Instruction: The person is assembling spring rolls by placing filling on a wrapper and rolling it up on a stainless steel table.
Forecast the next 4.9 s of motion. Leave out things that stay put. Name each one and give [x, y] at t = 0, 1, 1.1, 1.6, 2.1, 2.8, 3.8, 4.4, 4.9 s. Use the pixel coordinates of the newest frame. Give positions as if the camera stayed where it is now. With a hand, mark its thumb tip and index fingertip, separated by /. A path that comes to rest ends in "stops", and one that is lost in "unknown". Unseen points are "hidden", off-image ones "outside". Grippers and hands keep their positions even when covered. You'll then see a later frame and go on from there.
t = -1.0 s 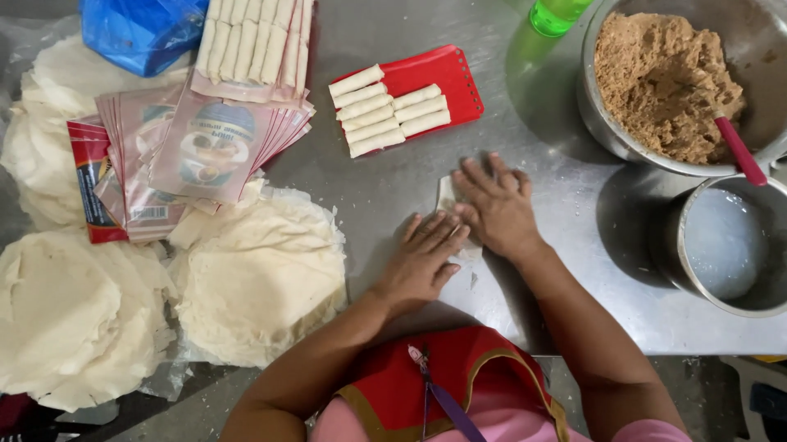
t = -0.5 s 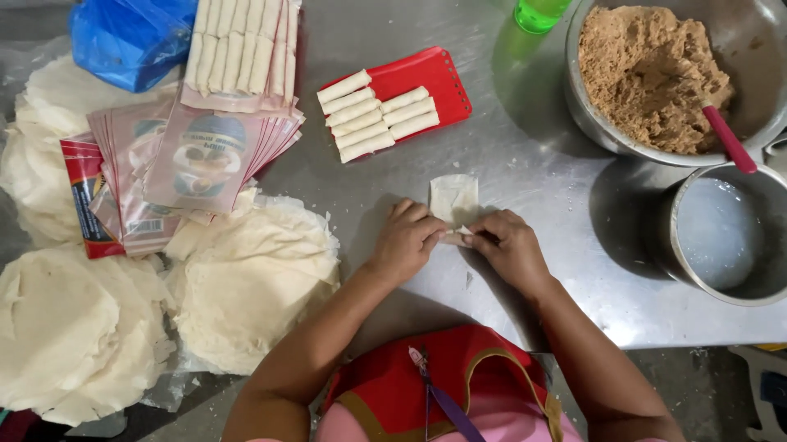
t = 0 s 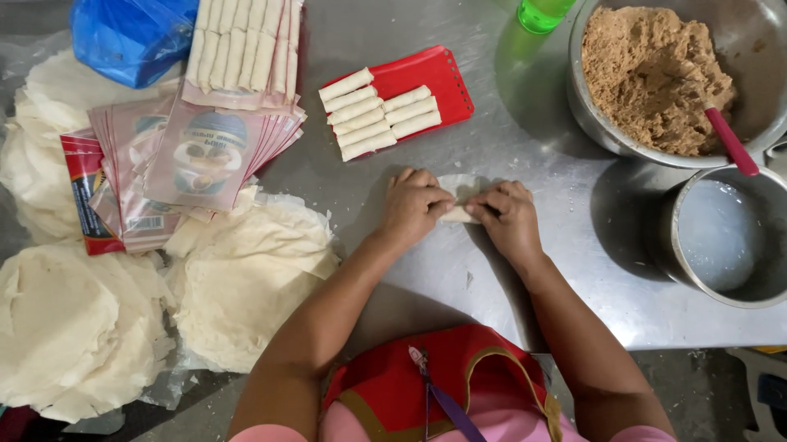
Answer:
spring roll: [459, 211] [460, 205] [461, 205] [467, 182] [455, 172] [418, 143] [420, 92] [406, 94] [409, 88]
left hand: [451, 203]/[452, 201] [452, 195]/[449, 202] [449, 198]/[452, 202] [470, 197]/[463, 151] [388, 151]/[355, 97] [401, 156]/[404, 110] [381, 141]/[359, 99] [382, 136]/[361, 97] [320, 268]/[278, 206]
right hand: [467, 209]/[474, 205] [466, 199]/[469, 199] [468, 197]/[470, 198] [471, 152]/[475, 148] [469, 183]/[467, 168] [435, 144]/[426, 146] [430, 91]/[430, 87] [408, 114]/[416, 78] [449, 192]/[441, 167]

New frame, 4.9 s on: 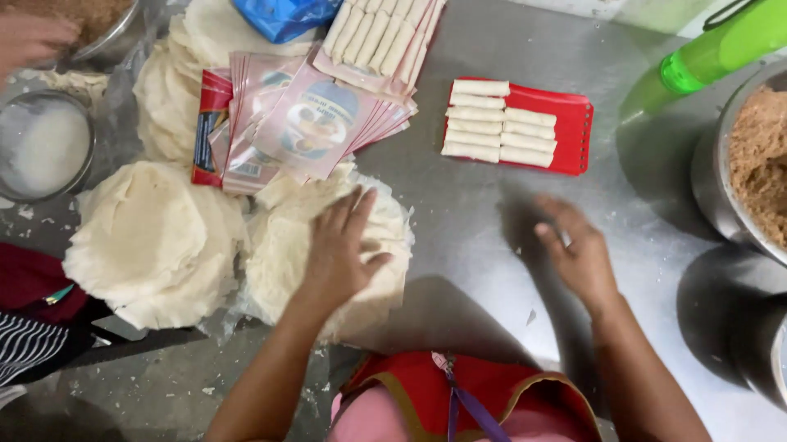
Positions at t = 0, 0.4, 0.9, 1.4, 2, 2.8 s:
large thin pastry wrapper sheets: [327, 255] [327, 255] [344, 239] [383, 233] [261, 237] [299, 254]
small thin pastry wrapper piece: hidden hidden hidden hidden [416, 284] [569, 264]
left hand: [389, 262]/[373, 193] [384, 257]/[385, 229] [315, 203]/[306, 200] [273, 185]/[267, 175] [191, 217]/[184, 199] [548, 252]/[555, 240]
right hand: [539, 229]/[538, 202] [490, 286]/[475, 275] [488, 281]/[476, 270] [469, 256]/[489, 201] [457, 249]/[450, 253] [587, 283]/[600, 259]

